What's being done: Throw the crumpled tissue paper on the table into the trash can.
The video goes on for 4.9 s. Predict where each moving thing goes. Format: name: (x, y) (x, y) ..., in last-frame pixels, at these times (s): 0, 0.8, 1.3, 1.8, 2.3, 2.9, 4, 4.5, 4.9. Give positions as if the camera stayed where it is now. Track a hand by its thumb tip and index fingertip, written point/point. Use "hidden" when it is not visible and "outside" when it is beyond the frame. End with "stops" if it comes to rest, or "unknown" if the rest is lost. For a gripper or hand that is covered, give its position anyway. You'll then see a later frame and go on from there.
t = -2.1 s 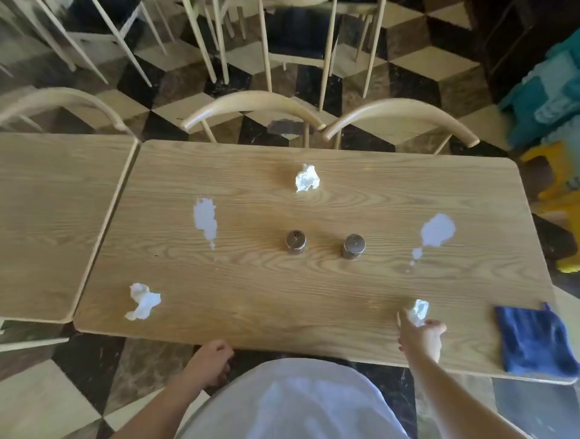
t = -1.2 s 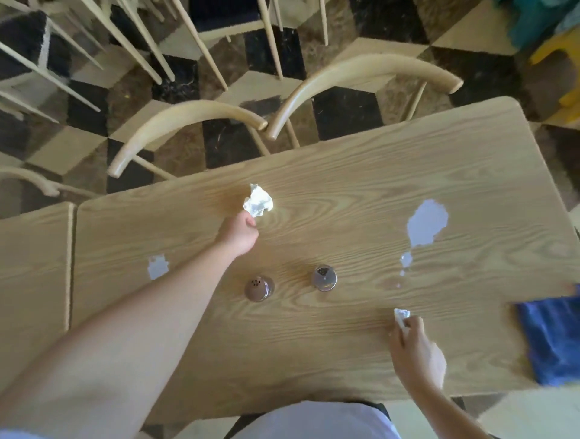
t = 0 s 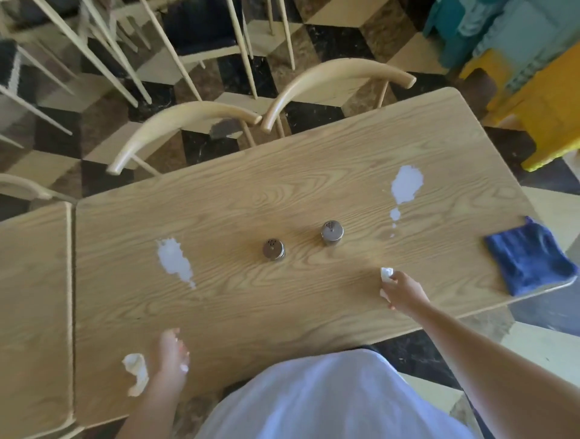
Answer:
crumpled white tissue: (387, 276) (375, 347) (395, 394) outside hidden hidden outside outside (554, 268)
crumpled white tissue: (137, 373) (133, 367) (196, 375) (327, 356) hidden hidden (578, 277) outside (504, 240)
left hand: (175, 334)/(182, 333) (147, 361)/(128, 368) (191, 370)/(190, 367) (334, 384)/(329, 366) outside (537, 381)/(542, 398) outside outside (535, 215)/(535, 215)
right hand: (384, 285)/(386, 285) (351, 377)/(355, 377) (374, 430)/(374, 433) outside outside outside outside outside outside

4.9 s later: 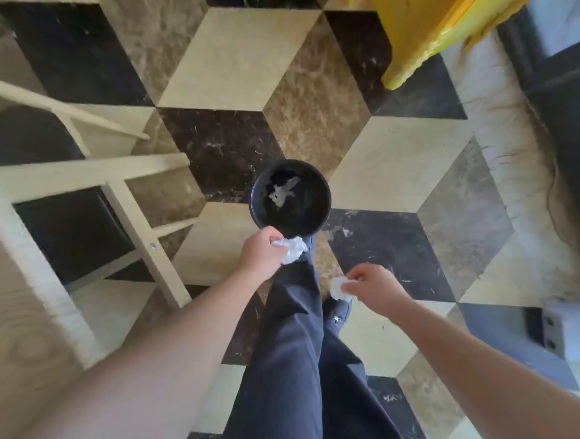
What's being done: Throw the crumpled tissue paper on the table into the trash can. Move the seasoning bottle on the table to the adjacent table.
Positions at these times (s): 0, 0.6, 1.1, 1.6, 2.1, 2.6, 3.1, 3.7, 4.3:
crumpled white tissue: (341, 289) (303, 200) (303, 200) hidden hidden hidden hidden hidden hidden
crumpled white tissue: (292, 249) (285, 202) (285, 202) hidden hidden hidden hidden hidden hidden
left hand: (279, 248)/(284, 243) (290, 233)/(274, 208) (311, 325)/(315, 322) outside outside outside outside outside outside
right hand: (347, 287)/(348, 287) (307, 250)/(312, 214) (401, 367)/(400, 361) outside outside outside outside outside outside

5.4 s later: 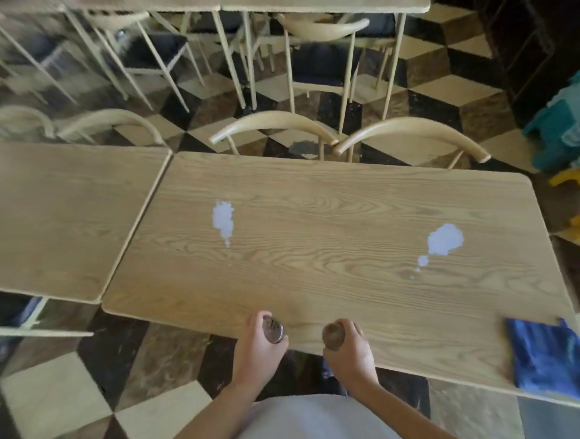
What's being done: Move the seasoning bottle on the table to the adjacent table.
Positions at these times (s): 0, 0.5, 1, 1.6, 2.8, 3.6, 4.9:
metal seasoning shaker: (273, 330) (212, 353) (92, 395) (64, 406) (35, 245) (51, 235) (71, 220)
metal seasoning shaker: (333, 336) (278, 340) (165, 368) (83, 344) (40, 232) (27, 215) (9, 233)
left hand: (287, 337)/(274, 319) (220, 356)/(203, 353) (96, 395)/(68, 391) (49, 406)/(41, 395) (8, 246)/(2, 233) (30, 227)/(17, 225) unknown
right hand: (328, 351)/(331, 328) (264, 352)/(273, 334) (160, 391)/(162, 362) (87, 362)/(87, 342) (44, 244)/(59, 235) (43, 228)/(56, 219) unknown

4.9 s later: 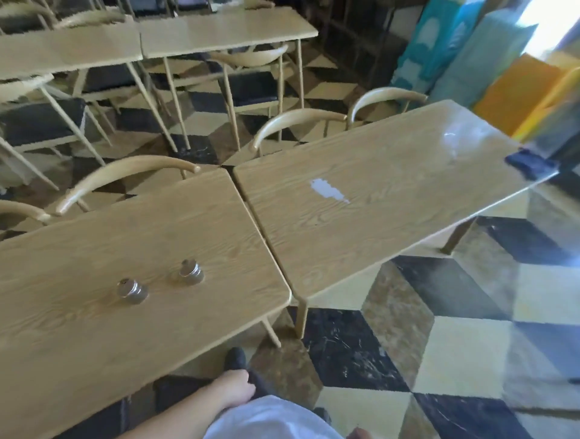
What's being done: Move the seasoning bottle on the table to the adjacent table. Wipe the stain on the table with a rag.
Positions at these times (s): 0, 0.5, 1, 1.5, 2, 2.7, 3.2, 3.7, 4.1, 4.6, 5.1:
blue rag: (531, 165) (531, 165) (531, 165) (531, 165) (531, 165) (531, 165) (530, 164) (506, 153) (440, 111) (453, 119) (509, 172)

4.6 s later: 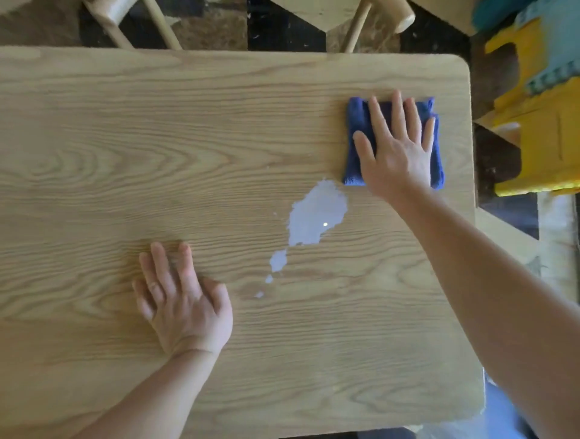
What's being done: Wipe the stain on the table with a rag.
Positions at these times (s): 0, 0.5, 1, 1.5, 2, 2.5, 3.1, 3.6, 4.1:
blue rag: (393, 143) (364, 366) (379, 139) (357, 205) (342, 342) (330, 114) (392, 303) (334, 371) (385, 159)
right hand: (361, 135)/(375, 102) (336, 355)/(359, 318) (354, 124)/(371, 94) (326, 199)/(339, 164) (309, 332)/(324, 291) (301, 103)/(318, 70) (367, 293)/(392, 260) (307, 357)/(333, 324) (357, 148)/(377, 115)

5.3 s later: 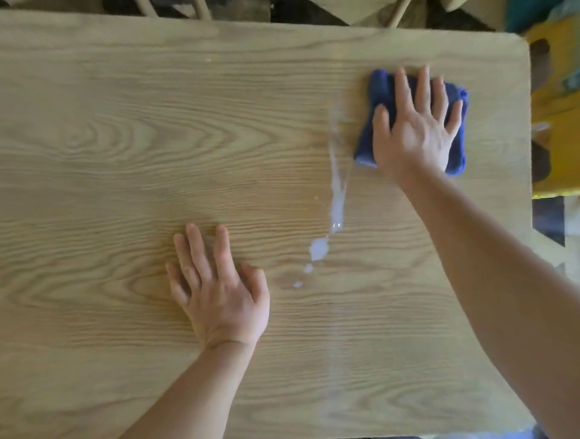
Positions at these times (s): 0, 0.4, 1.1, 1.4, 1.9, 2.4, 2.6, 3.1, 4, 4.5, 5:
blue rag: (412, 122) (308, 78) (477, 168) (354, 132) (308, 141) (453, 206) (318, 171) (426, 213) (310, 206) (442, 344) (307, 181)
right hand: (385, 110)/(404, 75) (273, 67)/(294, 29) (455, 145)/(495, 127) (325, 116)/(368, 92) (275, 145)/(291, 100) (428, 183)/(474, 168) (283, 165)/(316, 126) (395, 209)/(424, 172) (281, 218)/(290, 170) (411, 336)/(443, 299) (276, 188)/(293, 145)

